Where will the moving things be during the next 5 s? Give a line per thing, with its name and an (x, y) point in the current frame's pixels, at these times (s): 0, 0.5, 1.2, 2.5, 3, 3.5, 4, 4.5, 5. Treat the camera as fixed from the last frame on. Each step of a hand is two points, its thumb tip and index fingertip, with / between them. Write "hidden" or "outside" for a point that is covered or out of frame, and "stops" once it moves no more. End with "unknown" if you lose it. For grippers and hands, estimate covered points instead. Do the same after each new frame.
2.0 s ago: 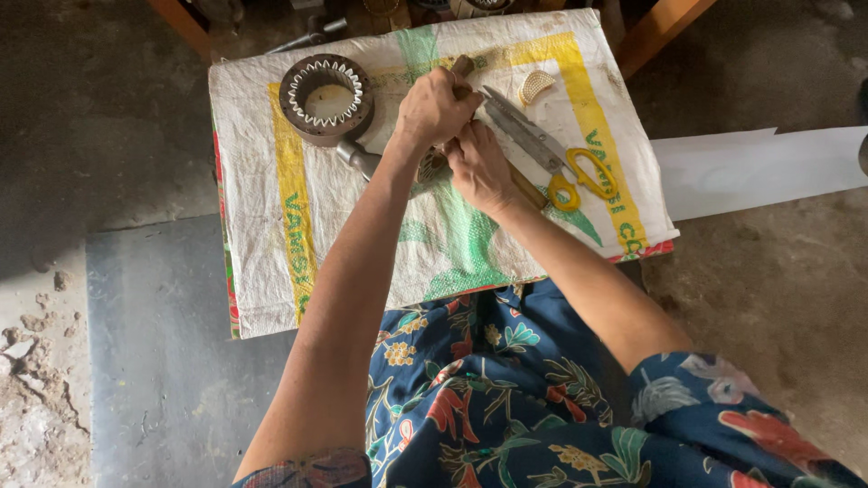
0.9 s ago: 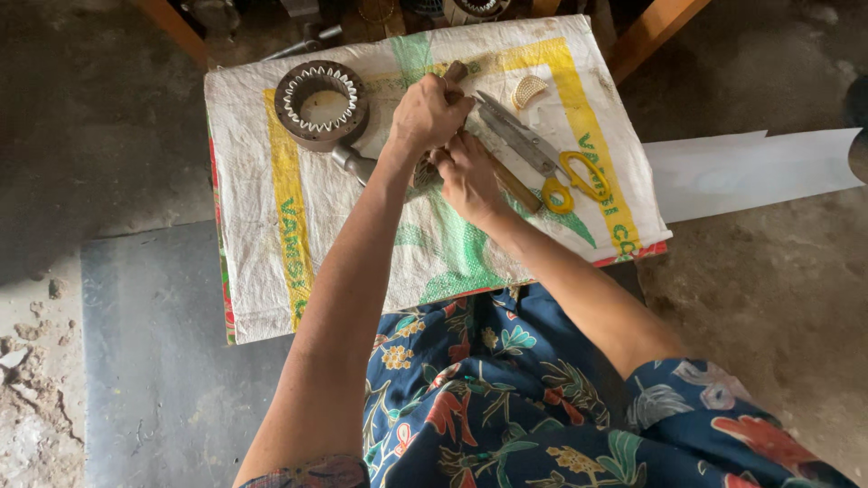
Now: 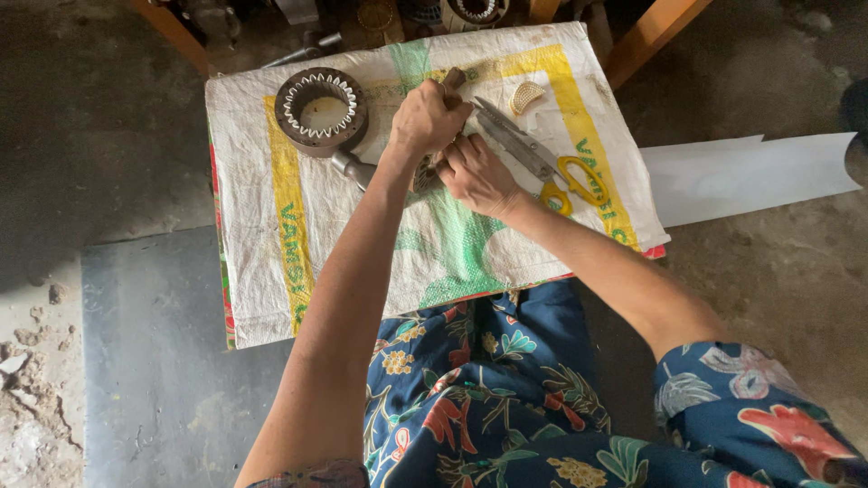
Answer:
left hand: (468, 108)/(451, 105) (462, 109)/(452, 105) (436, 122)/(415, 105) (471, 109)/(463, 100) (461, 109)/(453, 105) (470, 106)/(444, 110) (467, 106)/(450, 108) (460, 102)/(441, 111) (467, 104)/(440, 103)
right hand: (448, 174)/(450, 165) (446, 177)/(448, 174) (481, 176)/(483, 168) (490, 171)/(494, 160) (473, 176)/(480, 166) (450, 174)/(440, 156) (454, 173)/(440, 156) (449, 168)/(439, 161) (442, 175)/(427, 170)

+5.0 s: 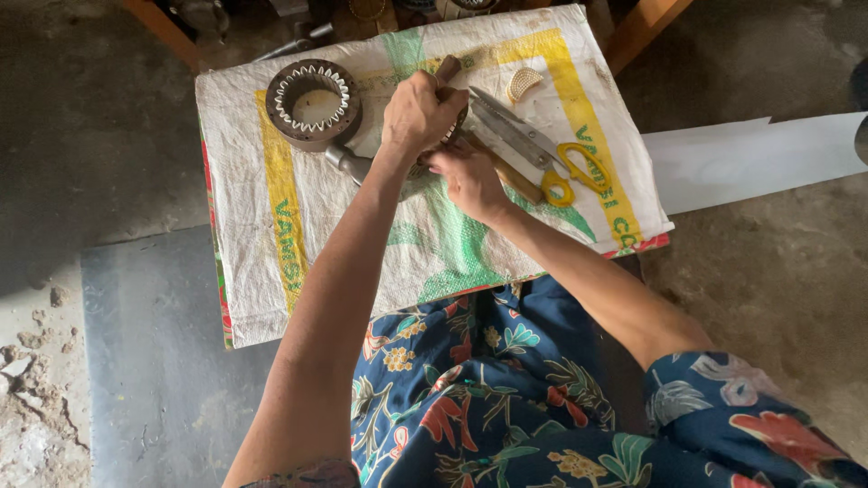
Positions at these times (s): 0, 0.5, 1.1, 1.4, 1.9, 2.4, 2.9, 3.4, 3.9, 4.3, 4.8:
right hand: (439, 167)/(423, 161) (438, 166)/(420, 165) (435, 171)/(419, 160) (450, 159)/(442, 147) (448, 161)/(436, 153) (443, 169)/(427, 160) (440, 173)/(421, 166) (442, 171)/(424, 161) (445, 157)/(440, 151) (451, 156)/(442, 145) (448, 167)/(432, 164)

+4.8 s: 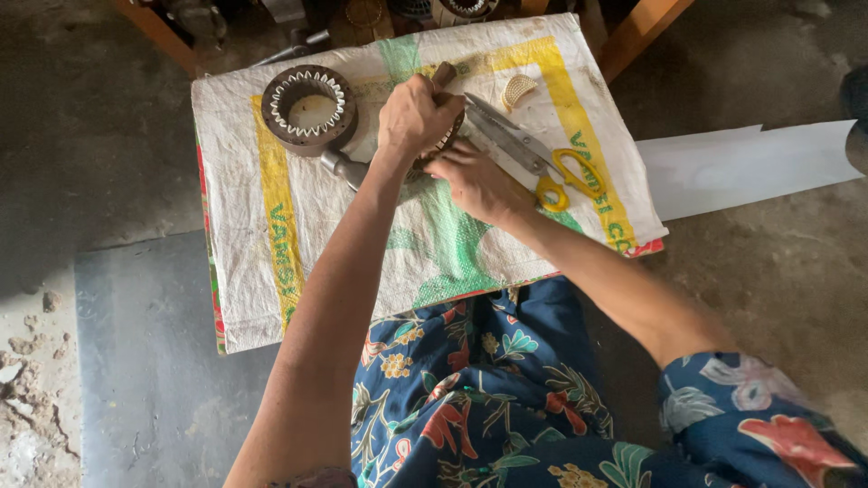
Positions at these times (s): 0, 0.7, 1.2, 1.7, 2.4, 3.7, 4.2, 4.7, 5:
small brown piece of sandpaper: hidden hidden hidden (432, 167) (452, 167) (488, 151) (478, 160) hidden hidden
left hand: (456, 100)/(430, 100) (458, 97)/(433, 101) (457, 99)/(428, 99) (454, 102)/(430, 103) (447, 103)/(418, 108) (437, 93)/(426, 122) (443, 77)/(430, 76) (449, 83)/(441, 96) (452, 86)/(440, 98)
right hand: (446, 171)/(430, 168) (445, 161)/(432, 146) (441, 158)/(429, 153) (426, 173)/(417, 169) (449, 166)/(441, 162) (489, 147)/(487, 144) (470, 156)/(476, 153) (436, 163)/(436, 149) (439, 155)/(433, 149)

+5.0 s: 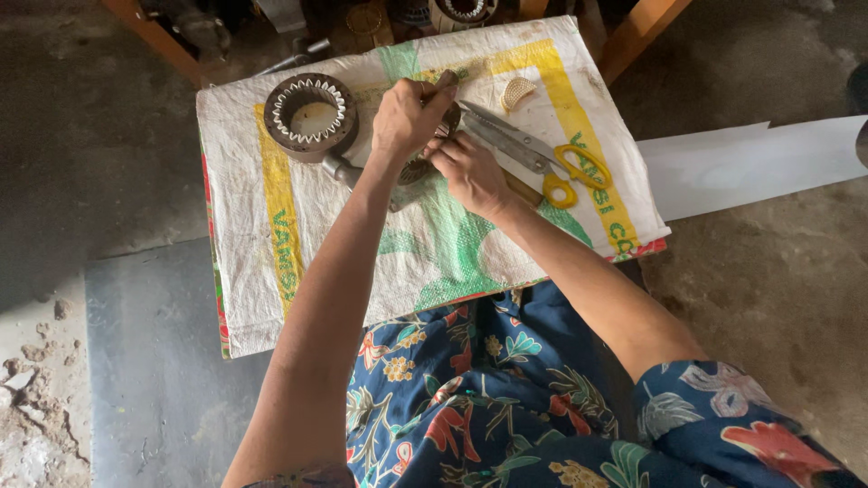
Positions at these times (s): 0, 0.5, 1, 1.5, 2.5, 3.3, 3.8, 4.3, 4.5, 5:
small brown piece of sandpaper: hidden hidden hidden hidden (430, 170) hidden hidden (430, 173) (452, 168) (523, 154)
right hand: (440, 159)/(435, 153) (447, 159)/(443, 146) (444, 158)/(441, 149) (439, 162)/(432, 158) (433, 174)/(420, 168) (443, 162)/(431, 155) (436, 167)/(430, 163) (442, 172)/(428, 169) (483, 158)/(471, 152) (538, 152)/(512, 153)

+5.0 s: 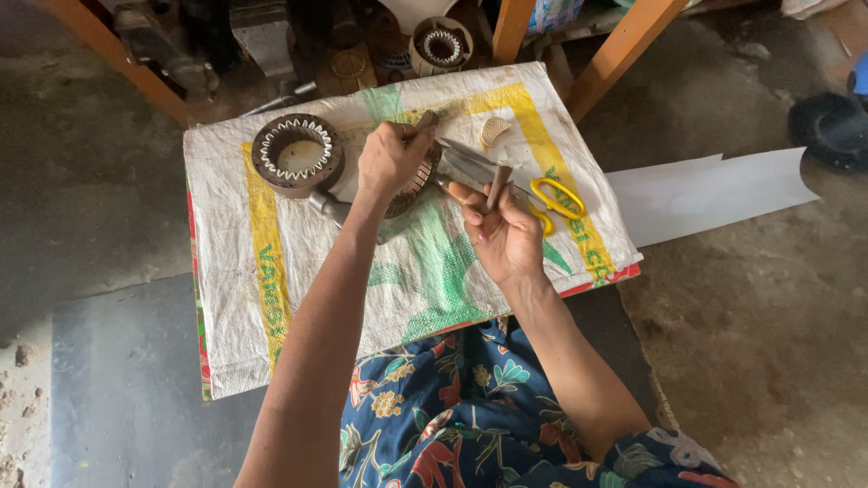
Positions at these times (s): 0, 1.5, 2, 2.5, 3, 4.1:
small brown piece of sandpaper: (498, 186) (462, 193) (455, 202) (431, 188) hidden (413, 194)
right hand: (511, 184)/(487, 185) (463, 201)/(463, 203) (457, 205)/(465, 191) (435, 193)/(432, 186) (418, 193)/(414, 192) (412, 200)/(403, 193)

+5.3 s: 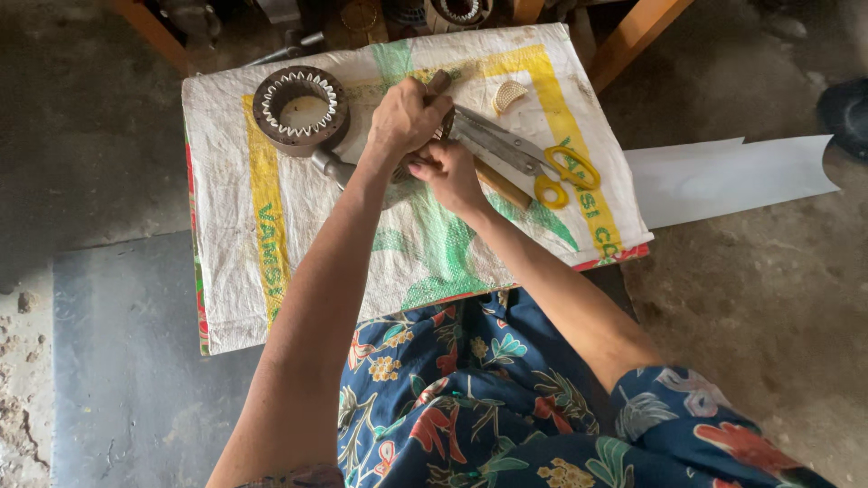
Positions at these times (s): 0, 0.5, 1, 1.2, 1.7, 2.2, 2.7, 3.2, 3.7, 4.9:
small brown piece of sandpaper: (419, 161) (458, 162) (446, 163) (441, 163) (431, 166) (420, 168) (418, 165) (438, 164) (460, 162) hidden
left hand: (444, 100)/(427, 105) (443, 98)/(426, 105) (446, 97)/(423, 98) (448, 98)/(420, 97) (444, 99)/(428, 102) (448, 98)/(424, 98) (445, 99)/(422, 99) (447, 98)/(422, 95) (424, 95)/(404, 107) (448, 102)/(422, 101)
right hand: (417, 169)/(415, 169) (449, 173)/(453, 143) (450, 165)/(446, 153) (427, 154)/(420, 151) (422, 168)/(414, 166) (415, 172)/(410, 169) (425, 164)/(413, 161) (425, 157)/(420, 159) (453, 167)/(448, 162) (425, 166)/(423, 161)

